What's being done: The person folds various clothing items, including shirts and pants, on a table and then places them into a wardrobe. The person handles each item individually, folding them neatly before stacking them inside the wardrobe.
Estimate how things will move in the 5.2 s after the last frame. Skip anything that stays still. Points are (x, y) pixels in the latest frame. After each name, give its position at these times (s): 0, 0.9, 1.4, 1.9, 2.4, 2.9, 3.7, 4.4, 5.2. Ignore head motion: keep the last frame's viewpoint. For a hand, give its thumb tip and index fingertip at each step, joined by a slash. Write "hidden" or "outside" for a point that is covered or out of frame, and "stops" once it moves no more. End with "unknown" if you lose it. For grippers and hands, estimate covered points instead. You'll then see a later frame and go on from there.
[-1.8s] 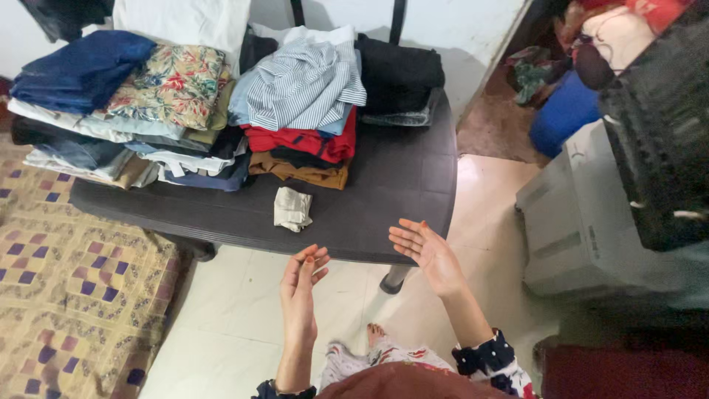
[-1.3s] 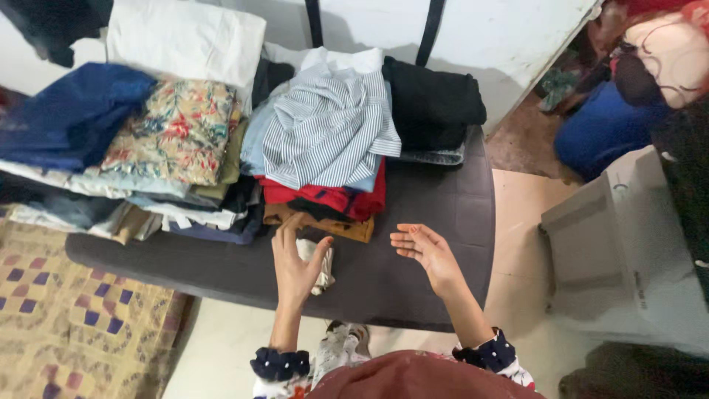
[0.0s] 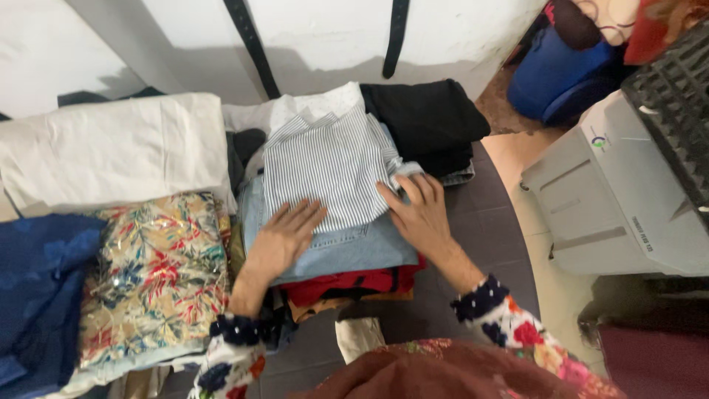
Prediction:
blue and white striped shirt: (327, 168) (311, 177) (301, 186) (309, 171) (370, 217) (362, 249) outside outside outside
light blue jeans: (327, 227) (327, 227) (301, 221) (300, 212) (344, 225) (344, 266) outside outside outside
left hand: (313, 236)/(325, 206) (340, 256)/(322, 208) (328, 241)/(340, 201) (355, 269)/(348, 253) (247, 272)/(278, 244) (258, 299)/(266, 291) outside outside outside
right hand: (390, 206)/(380, 188) (393, 197)/(387, 206) (395, 161)/(377, 176) (361, 177)/(361, 144) (424, 242)/(424, 212) (414, 246)/(411, 217) (345, 340)/(317, 312) outside outside

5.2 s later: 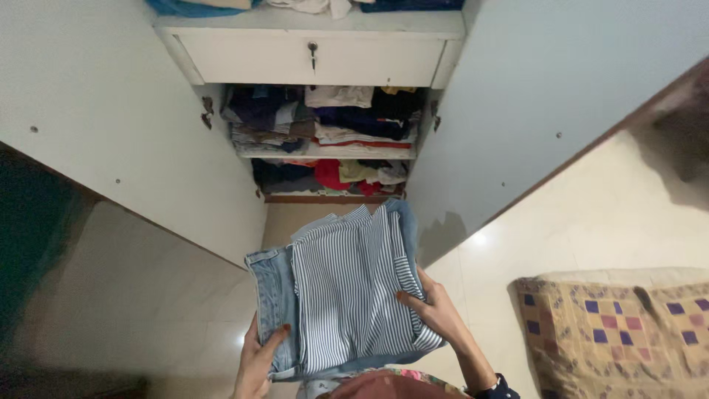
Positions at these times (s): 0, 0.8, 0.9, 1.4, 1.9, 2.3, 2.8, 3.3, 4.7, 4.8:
blue and white striped shirt: (354, 288) outside outside outside outside outside outside outside outside outside
light blue jeans: (327, 297) outside outside outside outside outside outside outside outside outside
left hand: (286, 329)/(277, 306) outside outside outside outside outside outside outside outside outside
right hand: (400, 296)/(403, 264) outside outside outside outside outside unknown

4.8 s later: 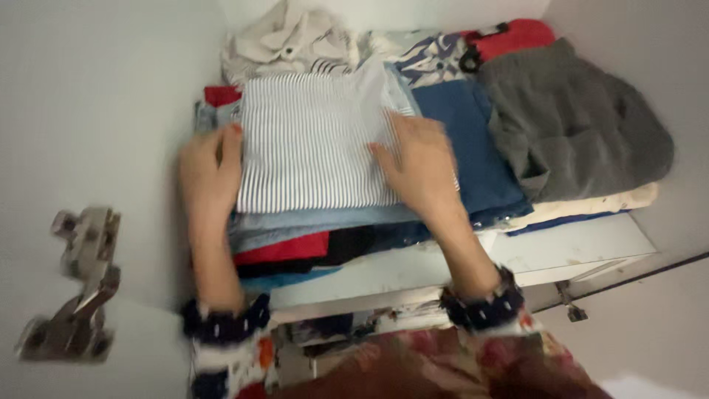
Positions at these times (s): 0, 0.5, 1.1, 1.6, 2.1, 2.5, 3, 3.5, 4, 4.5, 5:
blue and white striped shirt: (321, 142) (327, 134) (329, 130) (422, 149) (519, 204) (438, 113) (441, 41) (463, 30) (463, 30) hidden hidden
light blue jeans: (305, 177) (499, 14) (499, 14) (499, 14) (499, 14) (499, 14) (499, 14) (499, 14) (499, 14) (499, 14) hidden
left hand: (237, 127)/(231, 131) (278, 134)/(219, 118) (348, 214)/(329, 147) (296, 189)/(328, 152) (310, 143)/(298, 110) (353, 86)/(315, 83) (353, 28)/(334, 4) outside outside outside outside
right hand: (362, 149)/(379, 122) (377, 148)/(414, 109) (406, 172)/(381, 148) (449, 153)/(438, 132) (511, 23)/(517, 0) (468, 36)/(464, 38) (461, 14)/outside outside (506, 8)/(503, 0) outside outside

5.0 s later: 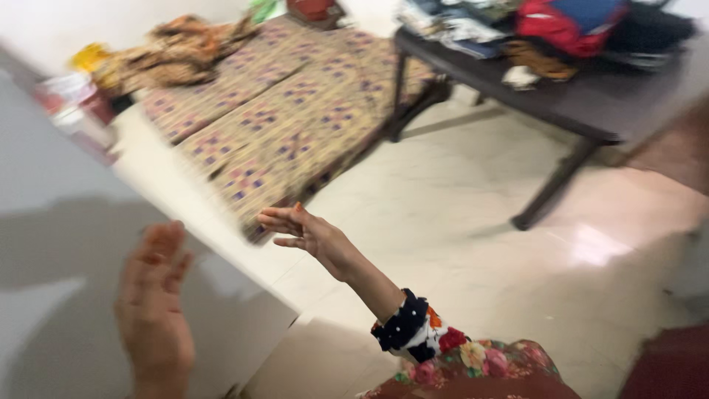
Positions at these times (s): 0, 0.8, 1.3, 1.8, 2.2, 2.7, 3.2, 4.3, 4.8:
navy and red sweatshirt: (571, 16) (571, 16) (571, 16) (571, 16) (591, 27) outside (596, 28) (483, 129) (420, 216)
left hand: (153, 260)/(152, 228) (386, 126)/(389, 120) (455, 75)/(460, 77) (469, 45)/(474, 47) (477, 41)/(483, 42) (550, 24)/(566, 35) (569, 25)/(547, 28) (479, 149)/(469, 147) (479, 288)/(429, 269)
right hand: (300, 205)/(265, 210) (560, 105)/(523, 106) (616, 93)/(590, 93) (625, 34)/(614, 38) (637, 34)/(641, 46) outside (640, 47)/(649, 50) (532, 85)/(511, 99) (412, 159)/(409, 171)

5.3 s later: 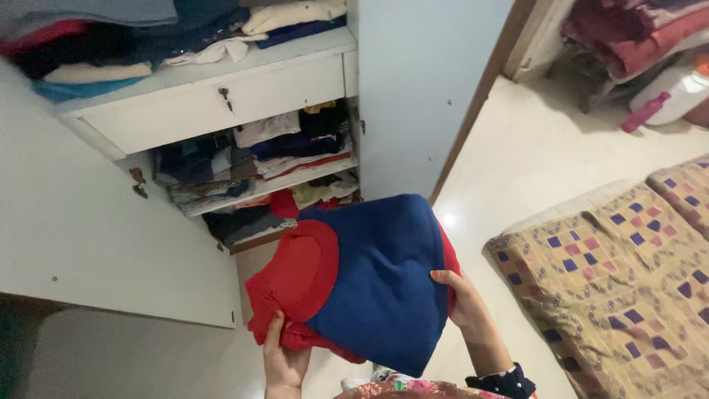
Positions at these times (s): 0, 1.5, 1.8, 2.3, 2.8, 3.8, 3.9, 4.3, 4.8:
navy and red sweatshirt: (357, 283) outside outside outside outside outside outside hidden hidden
left hand: (272, 316)/(280, 296) outside outside outside outside unknown
right hand: (436, 273)/(425, 255) outside outside outside outside outside outside (438, 135)/(462, 127) outside

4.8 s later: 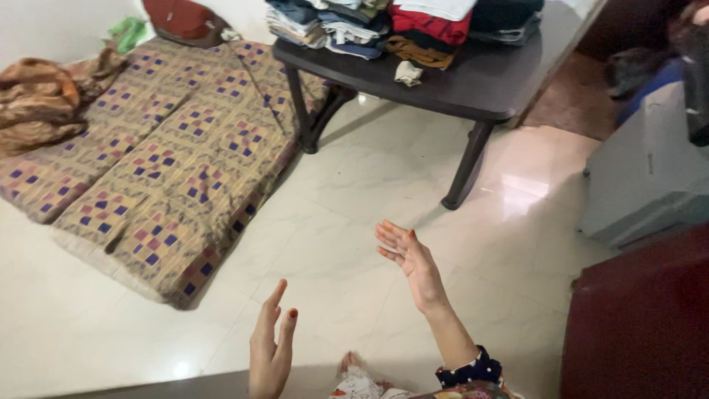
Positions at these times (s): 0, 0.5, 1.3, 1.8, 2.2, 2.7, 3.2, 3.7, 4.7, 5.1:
white folded pants: (434, 7) (434, 7) (434, 7) (466, 34) (467, 24) (458, 9) (454, 33) (460, 16) (438, 102) (395, 170)
red sweater with grey trim: (430, 27) (430, 27) (430, 27) (430, 27) (430, 27) (430, 27) (430, 27) (478, 30) (396, 101) (347, 199)
left hand: (288, 309)/(279, 284) (319, 186)/(321, 179) (402, 97)/(407, 101) (406, 82)/(412, 87) (423, 60)/(429, 65) (425, 66)/(431, 71) (437, 73)/(439, 76) (459, 73)/(478, 80) (371, 128)/(383, 125) (356, 223)/(357, 215)
right hand: (416, 232)/(386, 222) (465, 152)/(431, 152) (507, 98)/(493, 103) (497, 60)/(494, 68) (500, 24)/(506, 15) (494, 31)/(500, 23) (477, 52)/(495, 63) (483, 13)/(487, 16) (468, 72)/(456, 84) (410, 141)/(400, 148)

